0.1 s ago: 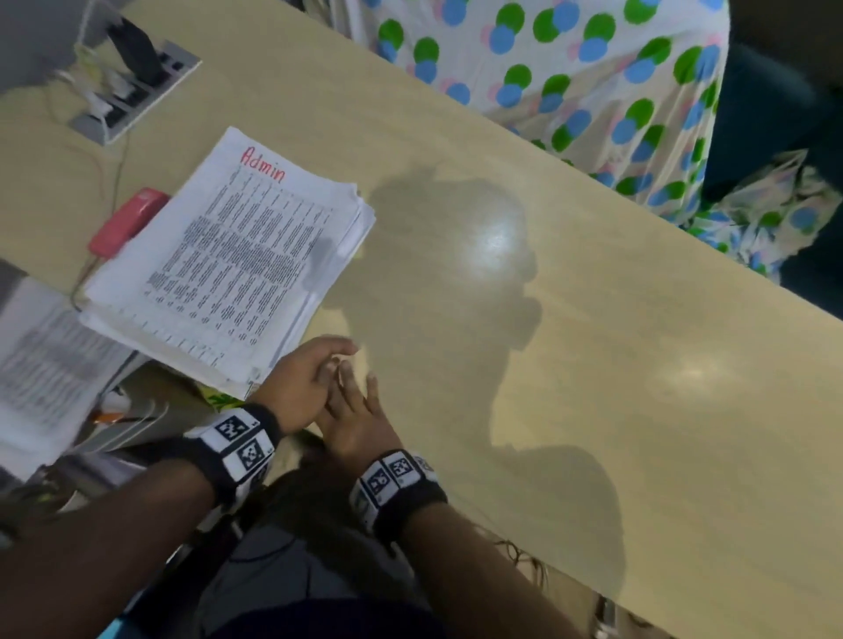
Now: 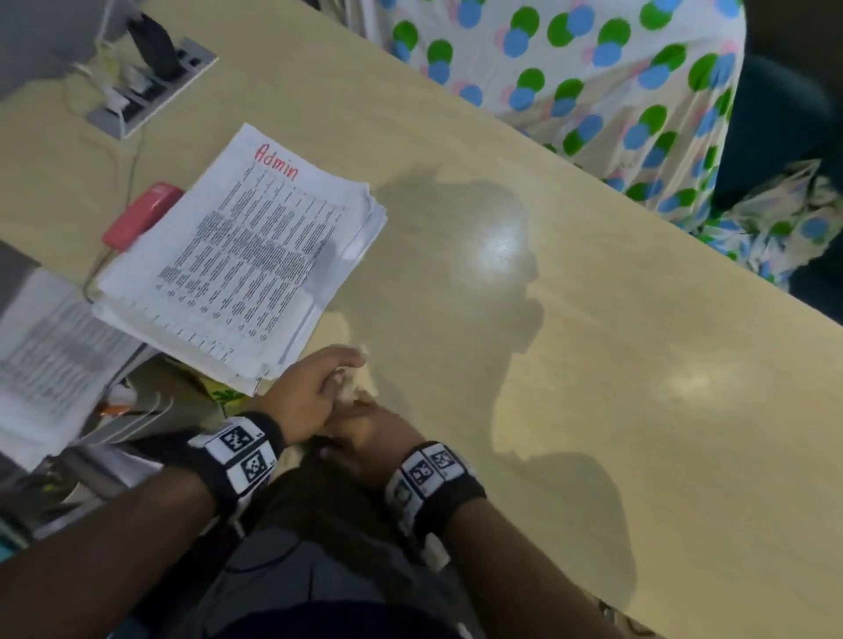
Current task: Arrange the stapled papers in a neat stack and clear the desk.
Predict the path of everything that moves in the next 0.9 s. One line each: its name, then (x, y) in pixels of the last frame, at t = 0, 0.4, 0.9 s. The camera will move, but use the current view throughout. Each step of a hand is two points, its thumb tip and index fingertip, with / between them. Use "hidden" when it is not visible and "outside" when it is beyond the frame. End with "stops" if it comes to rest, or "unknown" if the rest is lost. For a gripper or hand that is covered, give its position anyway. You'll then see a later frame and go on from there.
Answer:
left hand: (333, 375)/(363, 361) (335, 406)/(359, 395) (352, 360)/(377, 346)
right hand: (328, 454)/(313, 426) (483, 289)/(500, 270) (398, 375)/(398, 364)

